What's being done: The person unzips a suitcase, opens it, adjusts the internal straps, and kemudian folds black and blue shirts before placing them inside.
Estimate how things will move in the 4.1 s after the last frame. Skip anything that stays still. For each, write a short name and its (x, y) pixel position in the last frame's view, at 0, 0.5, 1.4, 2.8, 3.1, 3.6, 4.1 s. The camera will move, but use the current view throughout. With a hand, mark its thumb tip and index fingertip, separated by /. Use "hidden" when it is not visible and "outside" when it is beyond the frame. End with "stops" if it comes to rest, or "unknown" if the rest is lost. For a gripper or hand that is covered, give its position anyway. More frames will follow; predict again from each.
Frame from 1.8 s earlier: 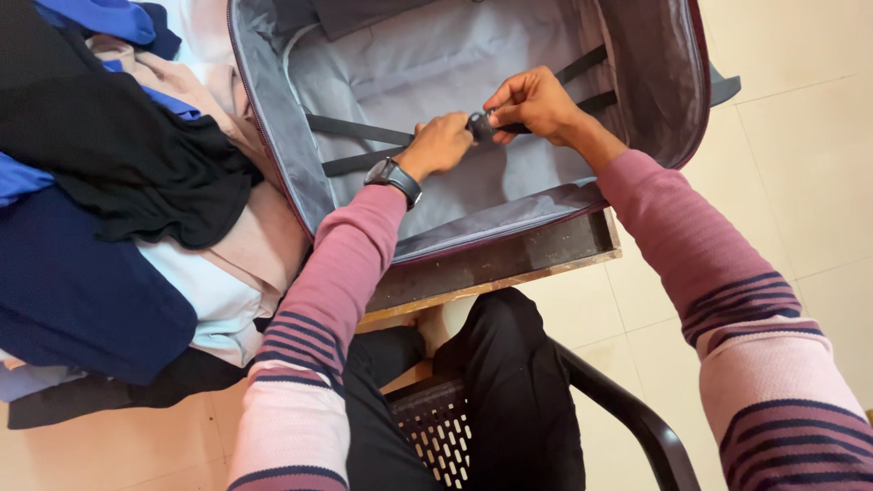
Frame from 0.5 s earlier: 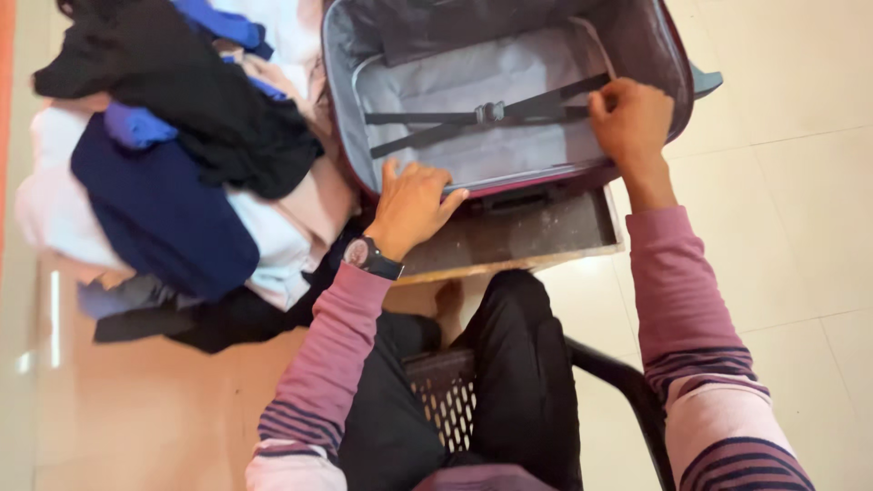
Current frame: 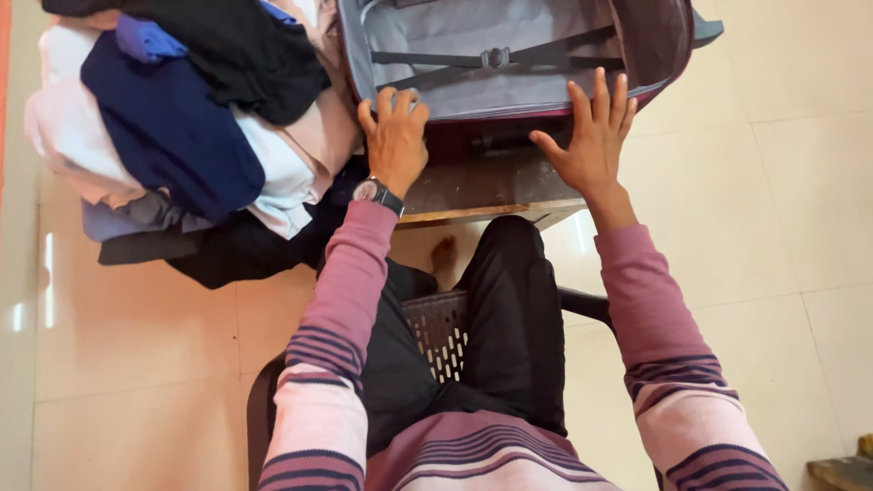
maroon suitcase: (511, 57) (514, 66) (514, 66) (496, 1) (503, 31) stops
black long-sleeved shirt: (239, 48) (239, 48) (239, 48) (239, 48) (239, 48) (292, 111) (330, 130)
left hand: (417, 133)/(425, 115) (392, 168)/(400, 120) (316, 184)/(297, 158) (430, 111)/(403, 41) (342, 100)/(331, 76) (397, 175)/(388, 175) (460, 260)/(452, 232)
right hand: (538, 132)/(574, 85) (547, 135)/(574, 83) (485, 251)/(475, 215) (471, 98)/(502, 36) (472, 169)/(466, 143) (470, 204)/(451, 207) (480, 220)/(472, 205)

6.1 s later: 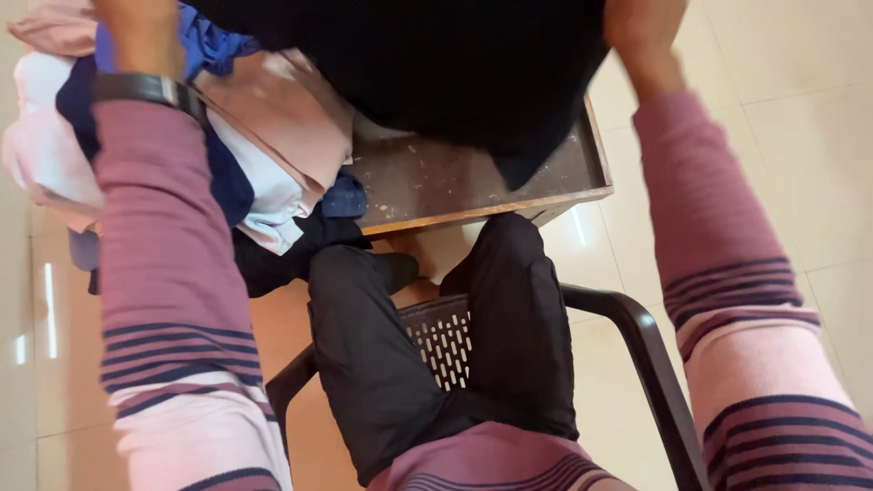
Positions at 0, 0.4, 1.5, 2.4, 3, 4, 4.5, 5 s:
black long-sleeved shirt: (423, 61) (351, 104) (446, 182) (444, 168) (460, 156) (439, 156) (433, 172) (426, 159)

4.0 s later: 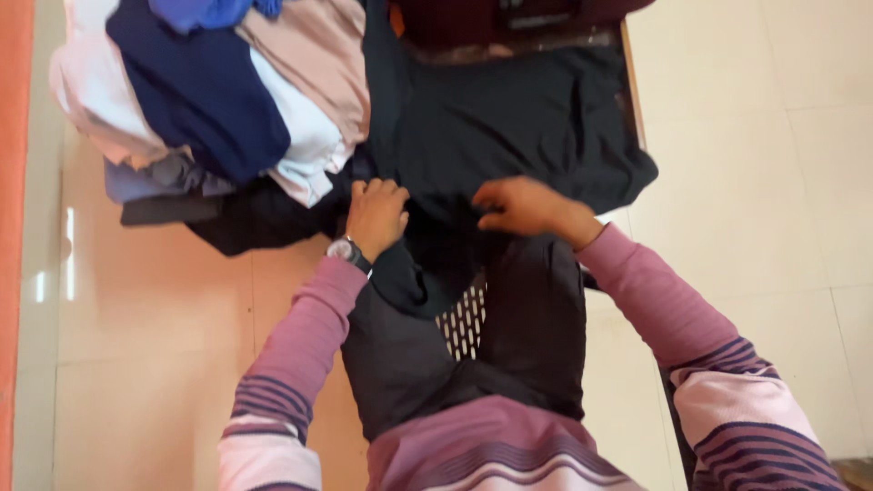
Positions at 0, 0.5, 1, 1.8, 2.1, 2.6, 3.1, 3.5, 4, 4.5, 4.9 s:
black long-sleeved shirt: (491, 136) (486, 150) (487, 131) (484, 130) (491, 134) (479, 142) (470, 158) (480, 161) (483, 158) (481, 157) (486, 149)
left hand: (407, 216)/(407, 198) (386, 256)/(376, 221) (394, 159)/(403, 147) (435, 207)/(427, 192) (433, 222)/(432, 203) (392, 197)/(393, 199) (444, 224)/(432, 207) (441, 245)/(431, 210) (443, 244)/(440, 198) (438, 244)/(434, 191) (430, 251)/(431, 177)
right hand: (485, 222)/(480, 199) (423, 317)/(408, 263) (483, 199)/(460, 185) (470, 224)/(483, 203) (474, 224)/(472, 213) (497, 231)/(482, 218) (469, 135)/(465, 123) (496, 113)/(491, 105) (560, 96)/(562, 102) (528, 76)/(534, 80) (608, 29)/(609, 33)

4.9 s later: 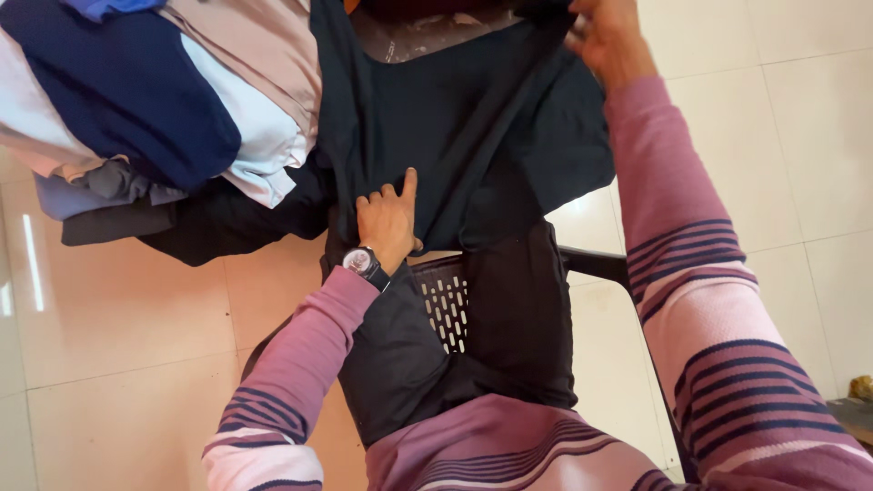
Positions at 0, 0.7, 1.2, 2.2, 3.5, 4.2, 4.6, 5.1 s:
black long-sleeved shirt: (464, 130) (464, 139) (454, 133) (461, 137) (454, 152) (474, 154) (466, 148) (477, 146)
left hand: (416, 247)/(410, 168) (456, 251)/(468, 235) (452, 258)/(469, 234) (437, 236)/(439, 189) (396, 201)/(368, 168) (381, 187)/(355, 158) (365, 173)/(325, 153) (358, 168)/(337, 152)
right hand: outside (520, 60)/(532, 62) outside (551, 61)/(570, 40) outside (437, 72)/(453, 51) (526, 58)/(527, 63) (569, 106)/(571, 101)

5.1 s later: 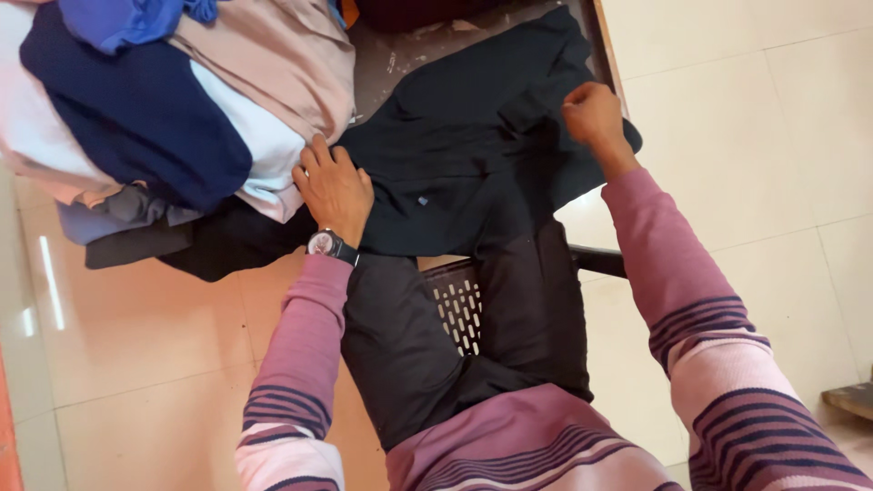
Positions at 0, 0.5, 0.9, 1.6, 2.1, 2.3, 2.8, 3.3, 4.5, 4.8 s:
black long-sleeved shirt: (477, 147) (472, 143) (473, 144) (463, 143) (473, 135) (480, 146) (479, 139) (475, 136) (470, 133) (461, 134)
left hand: (362, 171)/(341, 157) (389, 193)/(383, 174) (388, 191)/(381, 174) (387, 180)/(381, 173) (467, 181)/(466, 170) (455, 175)/(443, 167) (395, 123)/(387, 117) (373, 103)/(374, 98) (436, 178)/(428, 160) (451, 247)/(452, 203)
right hand: (567, 104)/(569, 100) (556, 101)/(563, 101) (627, 85)/(657, 73) (575, 116)/(593, 99) (620, 44)/(629, 26) (637, 81)/(641, 68) (604, 125)/(611, 115) (579, 138)/(574, 141) (611, 116)/(632, 100) (596, 138)/(611, 145)

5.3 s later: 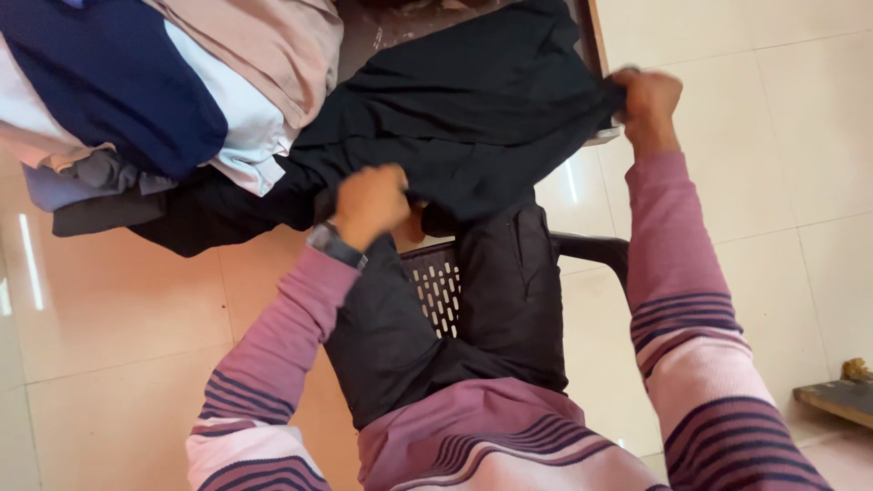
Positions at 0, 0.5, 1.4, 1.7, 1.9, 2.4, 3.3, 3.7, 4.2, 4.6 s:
black long-sleeved shirt: (457, 116) (440, 95) (471, 102) (465, 95) (458, 110) (468, 121) (466, 122) (470, 102) (464, 111) (458, 103)
left hand: (396, 193)/(398, 185) (370, 178)/(350, 155) (382, 149)/(362, 144) (371, 110)/(365, 93) (359, 104)/(354, 74) (376, 128)/(375, 116) (375, 184)/(348, 137) (358, 159)/(346, 137) (372, 175)/(371, 146) (320, 129)/(297, 135)
right hand: (617, 71)/(624, 76) (573, 80)/(596, 67) (572, 100)/(583, 86) (588, 51)/(587, 43) (546, 59)/(540, 21) (597, 72)/(587, 70) (564, 101)/(583, 69) (587, 66)/(588, 56) (575, 61)/(574, 59) (575, 83)/(602, 79)

